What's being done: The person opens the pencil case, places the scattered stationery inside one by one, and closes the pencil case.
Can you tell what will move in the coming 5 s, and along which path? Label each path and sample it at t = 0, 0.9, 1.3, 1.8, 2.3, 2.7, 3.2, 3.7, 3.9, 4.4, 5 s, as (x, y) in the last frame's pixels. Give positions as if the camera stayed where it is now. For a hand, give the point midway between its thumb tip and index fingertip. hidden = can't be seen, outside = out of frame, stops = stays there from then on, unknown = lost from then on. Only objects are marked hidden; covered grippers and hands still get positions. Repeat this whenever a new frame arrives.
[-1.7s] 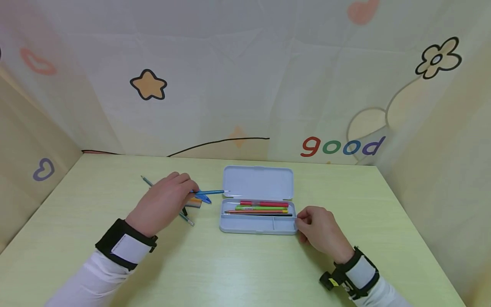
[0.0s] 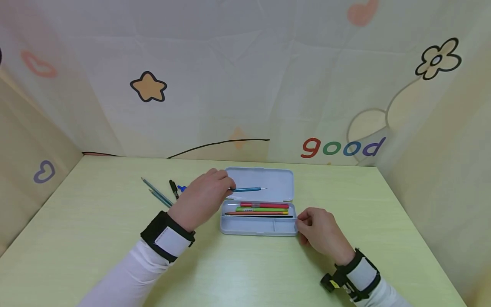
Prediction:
blue pencil: (242, 189) (255, 194) (261, 197) (265, 200) (267, 205) (267, 210) (268, 214) (268, 216) (267, 216) (261, 216) (261, 216)
left hand: (236, 192) (249, 194) (253, 196) (258, 199) (261, 203) (264, 208) (263, 209) (264, 211) (264, 212) (262, 210) (249, 202)

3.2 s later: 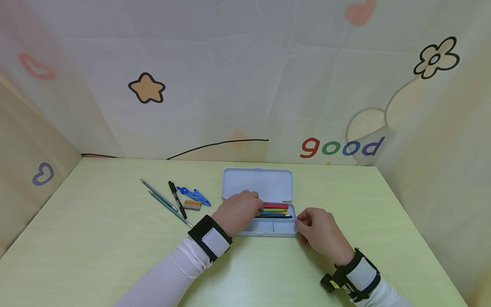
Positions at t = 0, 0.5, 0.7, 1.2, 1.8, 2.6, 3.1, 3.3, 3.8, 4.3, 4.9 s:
left hand: (262, 209) (263, 212) (263, 212) (262, 211) (248, 202) (207, 190) (189, 190) (187, 192) (185, 198) stops

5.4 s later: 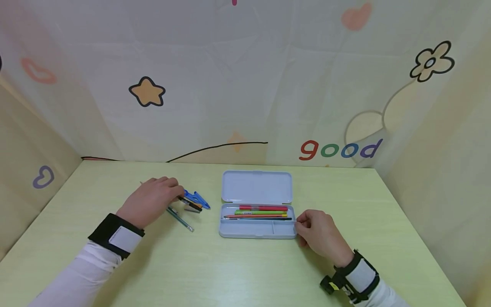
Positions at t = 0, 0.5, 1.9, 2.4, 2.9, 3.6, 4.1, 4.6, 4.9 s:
black marker pen: (183, 200) (196, 198) (227, 199) (236, 198) (244, 199) (254, 200) (257, 201) (260, 202) (261, 203)
left hand: (187, 197) (195, 199) (222, 198) (231, 198) (239, 200) (247, 200) (251, 199) (255, 201) (256, 201)

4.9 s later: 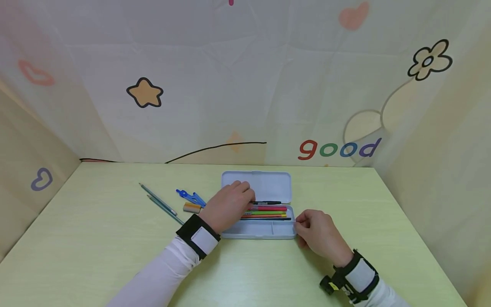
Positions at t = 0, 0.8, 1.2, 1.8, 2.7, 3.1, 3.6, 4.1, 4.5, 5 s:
left hand: (255, 201) (259, 203) (261, 204) (259, 205) (259, 206) (257, 204) (249, 200) (229, 196) (207, 194) (179, 200)

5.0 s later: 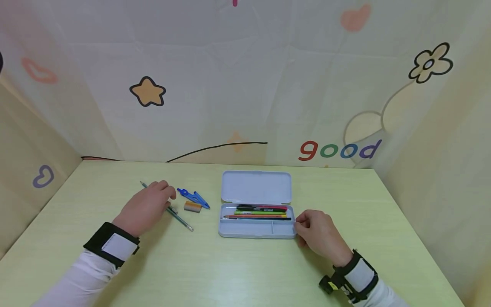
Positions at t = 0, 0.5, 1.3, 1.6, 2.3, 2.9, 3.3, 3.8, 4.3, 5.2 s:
teal pencil with white eraser: (172, 212) (171, 211) (167, 218) (167, 220) (167, 220) (170, 216) (175, 216) (183, 213) (191, 211) (211, 207)
left hand: (180, 199) (175, 205) (173, 211) (173, 212) (172, 213) (173, 212) (176, 212) (182, 210) (189, 209) (207, 205)

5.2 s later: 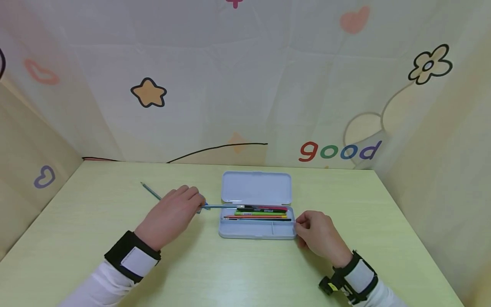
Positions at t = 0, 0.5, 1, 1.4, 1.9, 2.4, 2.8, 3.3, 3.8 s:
teal pencil with white eraser: (212, 206) (221, 203) (231, 201) (237, 202) (245, 202) (252, 204) (256, 205) (257, 208) (258, 210)
left hand: (208, 206) (215, 202) (225, 200) (230, 200) (236, 203) (244, 203) (248, 204) (251, 206) (253, 207)

